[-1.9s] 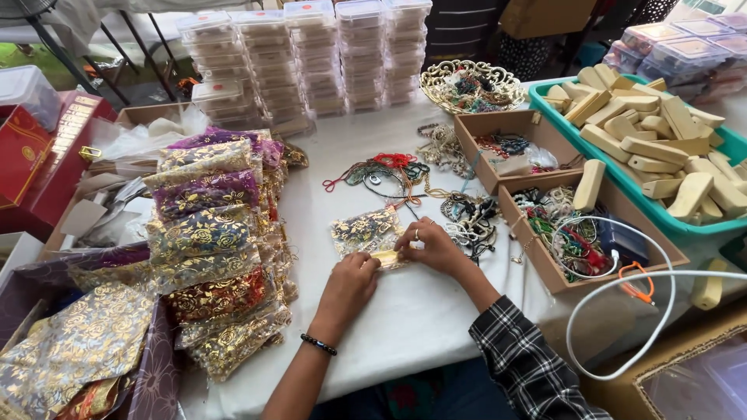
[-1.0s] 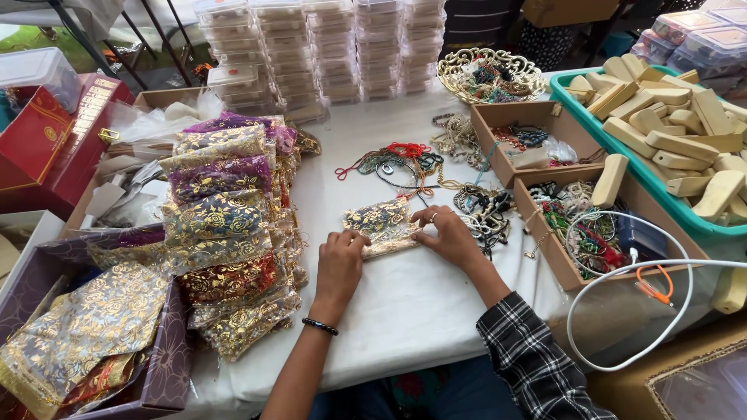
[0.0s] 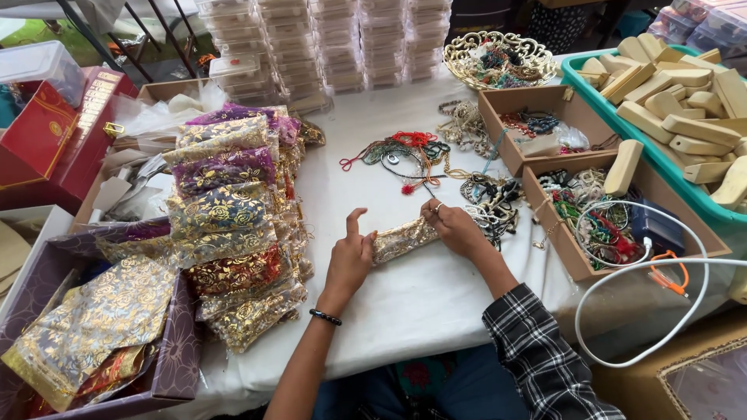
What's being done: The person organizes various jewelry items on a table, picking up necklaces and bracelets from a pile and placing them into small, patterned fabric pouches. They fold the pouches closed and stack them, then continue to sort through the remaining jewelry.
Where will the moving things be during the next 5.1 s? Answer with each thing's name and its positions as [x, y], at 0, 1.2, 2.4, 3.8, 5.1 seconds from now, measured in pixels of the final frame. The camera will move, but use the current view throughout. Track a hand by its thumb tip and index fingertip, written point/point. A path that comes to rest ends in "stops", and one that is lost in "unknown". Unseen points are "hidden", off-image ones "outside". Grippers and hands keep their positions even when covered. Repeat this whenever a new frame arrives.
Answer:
gold-patterned grey fabric pouch: [404, 239] [401, 244] [215, 146] stops
dark grey beaded necklace: [407, 168] [407, 168] hidden [420, 146] [382, 197]
left hand: [373, 234]/[361, 211] [381, 236]/[389, 235] [190, 124]/[176, 128] [409, 113]/[410, 120] [380, 209]/[384, 204]
right hand: [424, 212]/[425, 216] [412, 240]/[410, 232] [360, 182]/[360, 184] [427, 162]/[407, 166] [390, 192]/[387, 194]

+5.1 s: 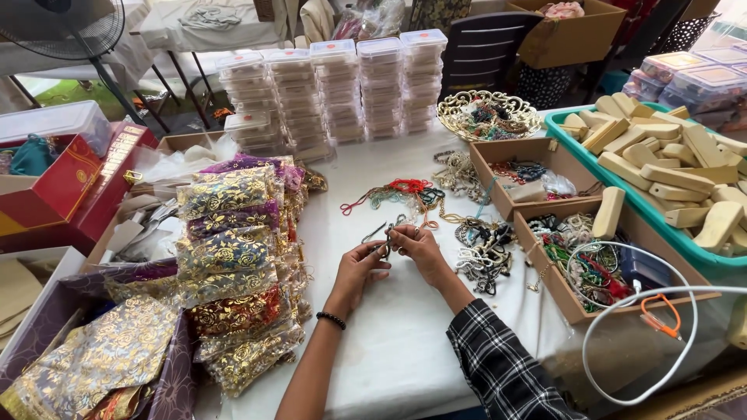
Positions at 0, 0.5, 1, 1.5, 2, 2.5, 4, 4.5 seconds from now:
dark grey beaded necklace: [385, 237] [385, 233] [356, 235] [345, 234] [370, 242] [384, 235] [383, 242] [380, 236]
left hand: [383, 249]/[386, 244] [359, 235]/[367, 240] [317, 228]/[330, 231] [333, 226]/[342, 222] [379, 245]/[376, 240] [378, 243]/[376, 238] [380, 247]/[378, 240] [382, 240]/[379, 237]
right hand: [393, 232]/[390, 234] [407, 218]/[411, 227] [482, 199]/[482, 197] [428, 213]/[431, 213] [382, 252]/[380, 239] [387, 244]/[385, 240] [390, 246]/[387, 238] [391, 240]/[389, 234]

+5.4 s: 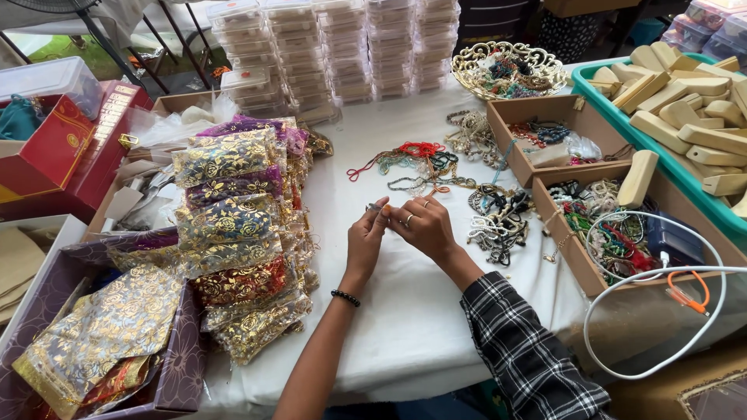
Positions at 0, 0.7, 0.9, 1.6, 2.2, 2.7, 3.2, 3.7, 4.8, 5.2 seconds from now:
dark grey beaded necklace: [378, 210] [400, 210] [399, 208] [386, 226] [391, 223] [383, 214] [387, 218] [382, 215] [376, 218] [376, 215]
left hand: [387, 209]/[391, 203] [390, 208]/[394, 202] [384, 205]/[392, 210] [381, 204]/[380, 195] [384, 205]/[395, 204] [376, 202]/[383, 197] [385, 209]/[389, 203] [379, 207]/[382, 205] stops
right hand: [388, 216]/[393, 213] [404, 201]/[396, 191] [404, 200]/[395, 192] [398, 207]/[394, 203] [398, 207]/[396, 198] [404, 205]/[395, 192] [396, 208]/[396, 202] [389, 208]/[391, 203] [383, 209]/[385, 205] [384, 208]/[385, 201]

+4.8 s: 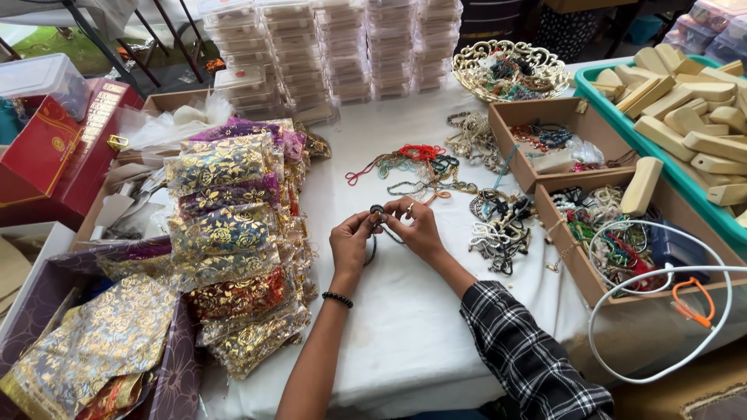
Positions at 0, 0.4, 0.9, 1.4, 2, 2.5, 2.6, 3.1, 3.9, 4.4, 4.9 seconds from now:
right hand: [384, 217]/[386, 212] [385, 215]/[386, 208] [387, 215]/[388, 209] [391, 218]/[389, 210] [382, 227]/[382, 211] [386, 225]/[387, 219] [388, 222]/[388, 218] [389, 209]/[391, 204] [377, 223]/[378, 196] stops

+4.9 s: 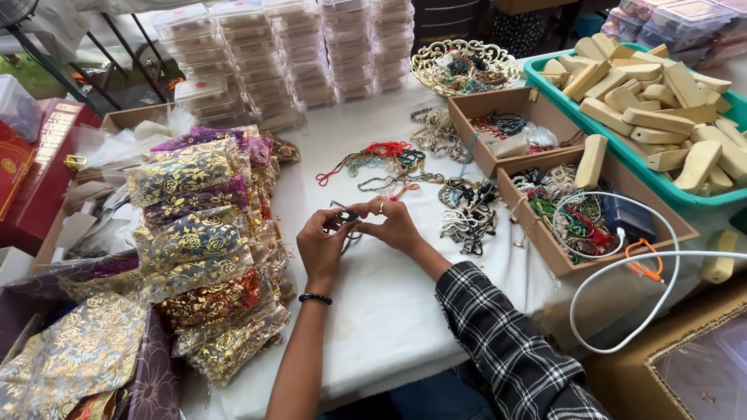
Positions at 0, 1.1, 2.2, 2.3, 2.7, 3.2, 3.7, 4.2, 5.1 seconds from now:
dark grey beaded necklace: [348, 222] [345, 221] [353, 224] [357, 219] [360, 211] [370, 201] [408, 190] [378, 205] [332, 210]
left hand: [353, 221]/[341, 211] [351, 222]/[341, 204] [347, 217]/[350, 207] [352, 217]/[355, 211] [363, 215]/[366, 218] [367, 209]/[379, 215] [321, 203]/[332, 212] [347, 201]/[386, 222] [310, 199]/[327, 188]
right hand: [354, 230]/[350, 205] [353, 229]/[351, 204] [364, 213]/[360, 207] [368, 208]/[362, 205] [369, 205]/[364, 206] [381, 189]/[376, 189] [430, 175]/[425, 179] [387, 199]/[382, 196] [373, 215]/[363, 224]

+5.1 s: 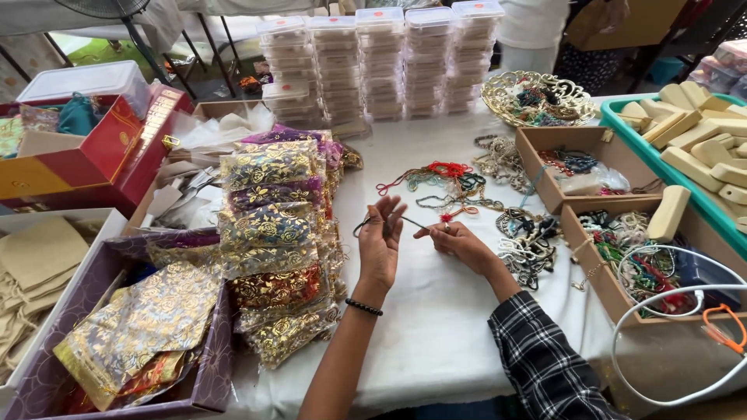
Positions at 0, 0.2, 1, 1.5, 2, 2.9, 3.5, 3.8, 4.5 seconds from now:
dark grey beaded necklace: [389, 222] [392, 231] [386, 225] [418, 248] [414, 240] [402, 231] [404, 231] [402, 230] [416, 231]
left hand: [371, 208]/[388, 200] [395, 212]/[394, 198] [375, 212]/[391, 217] [424, 235]/[424, 257] [409, 224]/[413, 245] [403, 235]/[402, 228] [413, 235]/[417, 243] [409, 233]/[412, 234] [424, 243]/[417, 237]
right hand: [428, 233]/[415, 240] [428, 243]/[419, 251] [417, 242]/[410, 242] [429, 233]/[423, 226] [429, 230]/[414, 227] [431, 231]/[429, 225] [429, 234]/[425, 228] [428, 236]/[424, 228] [444, 210]/[441, 203]

